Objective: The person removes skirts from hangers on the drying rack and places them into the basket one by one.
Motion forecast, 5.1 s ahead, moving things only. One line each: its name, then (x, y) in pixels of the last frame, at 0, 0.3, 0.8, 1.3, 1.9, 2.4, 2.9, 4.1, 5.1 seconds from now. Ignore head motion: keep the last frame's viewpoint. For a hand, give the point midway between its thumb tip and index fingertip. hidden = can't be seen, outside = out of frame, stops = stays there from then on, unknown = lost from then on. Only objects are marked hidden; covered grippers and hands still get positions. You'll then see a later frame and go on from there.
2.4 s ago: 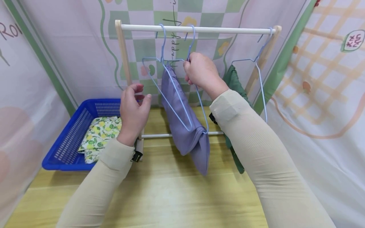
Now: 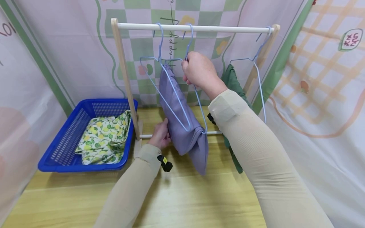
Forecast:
purple skirt: (182, 120) (182, 120) (181, 120) (178, 120) (177, 120) (177, 120) (177, 121) stops
left hand: (175, 122) (175, 121) (171, 118) (164, 116) (162, 114) (161, 114) (158, 114) (150, 114) (152, 116)

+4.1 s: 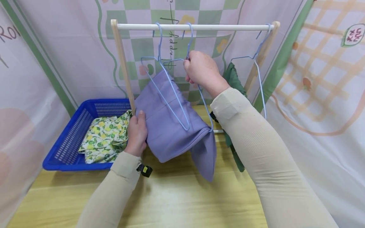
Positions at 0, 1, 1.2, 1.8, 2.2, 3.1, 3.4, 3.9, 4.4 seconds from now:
light blue wire hanger: (198, 89) (199, 89) (199, 89) (201, 89) (202, 89) (203, 89) stops
left hand: (151, 114) (153, 115) (153, 118) (152, 122) (151, 124) (142, 124) (139, 124) (134, 125) (127, 125)
right hand: (194, 64) (195, 64) (195, 64) (197, 64) (200, 64) (205, 64) stops

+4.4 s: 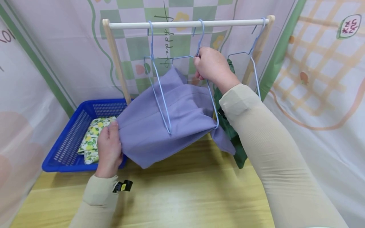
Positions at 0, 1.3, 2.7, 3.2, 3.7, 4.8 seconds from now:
purple skirt: (168, 120) (165, 118) (127, 135) (124, 132) (120, 128) (119, 127)
left hand: (124, 125) (108, 121) (107, 100) (113, 89) (111, 79) (120, 80)

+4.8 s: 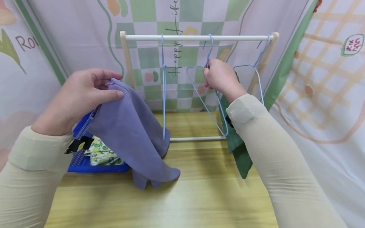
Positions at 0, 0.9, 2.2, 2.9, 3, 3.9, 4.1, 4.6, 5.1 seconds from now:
purple skirt: (128, 130) (126, 132) (128, 121) (123, 129) (120, 130) (123, 130) (121, 138) (119, 135) (113, 128)
left hand: (132, 86) (131, 88) (124, 73) (130, 73) (130, 77) (123, 67) (122, 70) (118, 74) (103, 64)

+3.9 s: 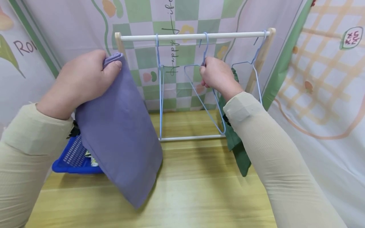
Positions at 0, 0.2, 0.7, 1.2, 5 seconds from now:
purple skirt: (120, 132) (118, 140) (116, 137) (110, 130) hidden
left hand: (118, 68) (117, 72) (113, 76) (98, 67) unknown

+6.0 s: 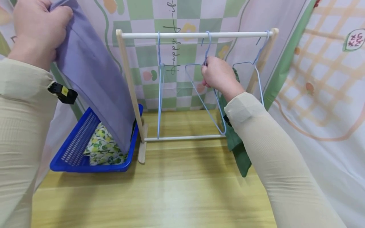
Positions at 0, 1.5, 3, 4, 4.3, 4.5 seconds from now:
purple skirt: (100, 79) hidden (115, 135) (115, 140) stops

